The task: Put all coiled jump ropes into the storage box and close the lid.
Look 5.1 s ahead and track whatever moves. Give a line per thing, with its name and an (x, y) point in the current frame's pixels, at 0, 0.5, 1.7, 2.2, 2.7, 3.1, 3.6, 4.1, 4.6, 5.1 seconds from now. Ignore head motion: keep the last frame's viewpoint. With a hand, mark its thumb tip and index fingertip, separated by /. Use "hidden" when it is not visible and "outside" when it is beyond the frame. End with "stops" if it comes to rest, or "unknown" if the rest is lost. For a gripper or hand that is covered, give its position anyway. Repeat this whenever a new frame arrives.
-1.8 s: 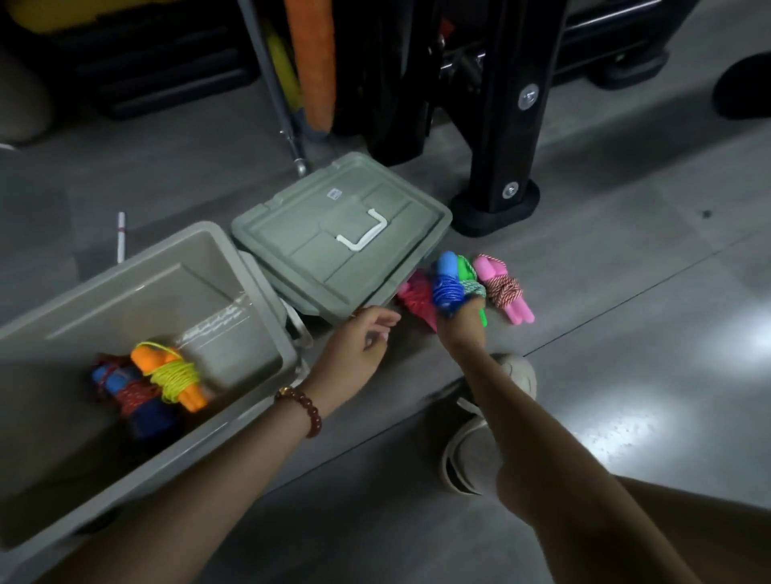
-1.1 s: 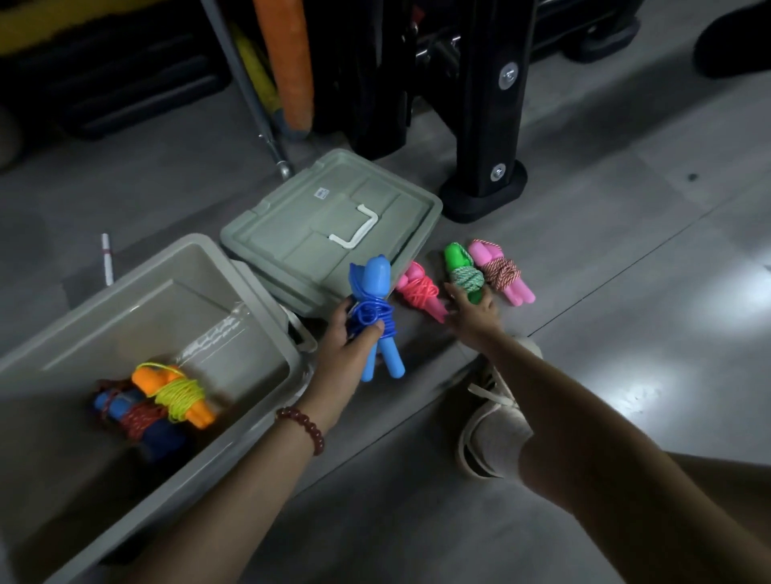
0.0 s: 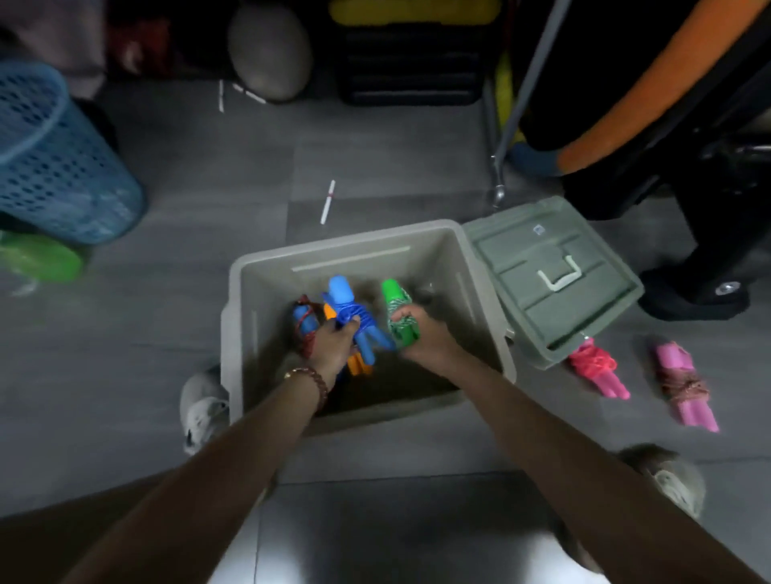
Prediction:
blue jump rope with blue cord: (353, 317) (376, 319) (376, 319) (376, 319) (376, 319) (376, 319) (376, 319) (376, 319) (376, 319) hidden
pink jump rope with neon pink cord: (595, 365) (595, 365) (591, 356) (591, 365) (618, 404) (360, 305) (350, 314) (350, 322) stops
pink jump rope with striped cord: (684, 385) (684, 385) (671, 375) (680, 388) (712, 407) (449, 313) (432, 328) (432, 328) (432, 328) hidden
green lid with white handle: (552, 277) (552, 277) (552, 277) (552, 277) (552, 277) (552, 277) (552, 277) (549, 271) (632, 303) (579, 310)
left hand: (353, 320)/(355, 317) (355, 329)/(351, 319) (615, 394)/(613, 375) (600, 405)/(606, 406) (608, 456)/(609, 436) (356, 352)/(372, 340) (364, 353)/(381, 343) (409, 354)/(421, 322) (512, 375)/(524, 343) (519, 455)/(416, 361)
right hand: (396, 352)/(392, 322) (414, 338)/(388, 307) (653, 406)/(642, 394) (660, 408)/(667, 397) (697, 440)/(709, 437) (461, 342)/(462, 341) (474, 327)/(467, 312) (548, 336)/(541, 334) (648, 363)/(645, 362) (561, 546)/(552, 475)

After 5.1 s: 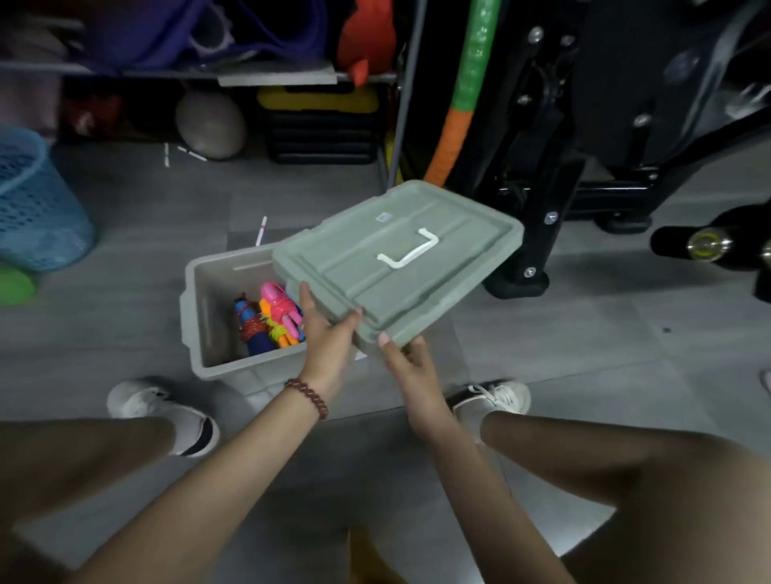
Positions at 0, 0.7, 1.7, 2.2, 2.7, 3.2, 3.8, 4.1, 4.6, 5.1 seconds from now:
green lid with white handle: (399, 258) (282, 294) (270, 303) (273, 305) (276, 304) (269, 306) (293, 297) (349, 285) stops
gray plastic storage box: (259, 313) (259, 313) (259, 313) (259, 313) (259, 313) (259, 313) (304, 321) (362, 308) stops
left hand: (355, 310)/(307, 281) (191, 337)/(174, 321) (325, 338)/(311, 300) (328, 349)/(308, 309) (330, 348)/(308, 309) (322, 341)/(312, 309) (201, 346)/(177, 332) (259, 335)/(241, 335) (273, 328)/(266, 319) (275, 328)/(249, 310)
right hand: (371, 341)/(377, 327) (343, 352)/(333, 314) (351, 325)/(342, 325) (364, 308)/(367, 319) (355, 325)/(371, 305) (355, 318)/(373, 291) (249, 342)/(240, 315) (279, 344)/(310, 303) (288, 343)/(319, 304) (287, 349)/(292, 310)

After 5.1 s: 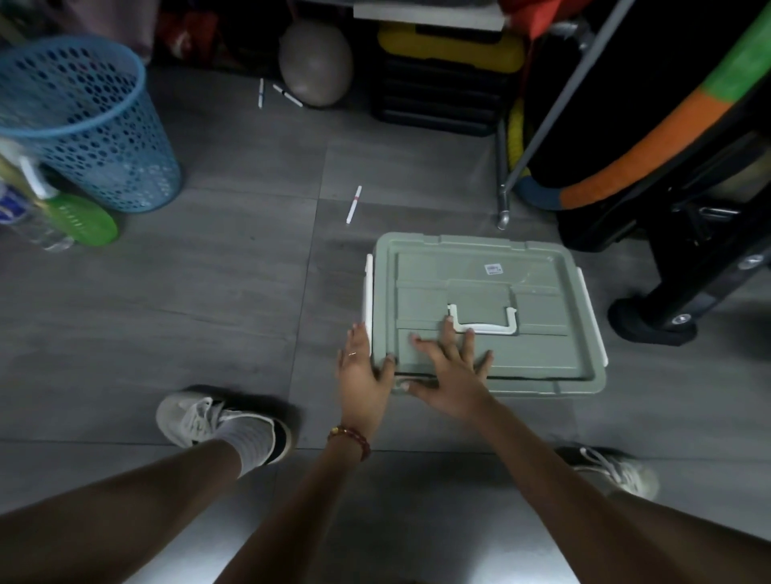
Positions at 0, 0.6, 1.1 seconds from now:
green lid with white handle: (484, 313) (469, 281) (464, 218)
gray plastic storage box: (482, 334) (461, 308) (451, 259)
left hand: (388, 354)/(359, 322) (418, 363)/(424, 323) (408, 273)/(424, 244)
right hand: (401, 386)/(410, 334) (493, 342)/(491, 312) (480, 274)/(471, 256)

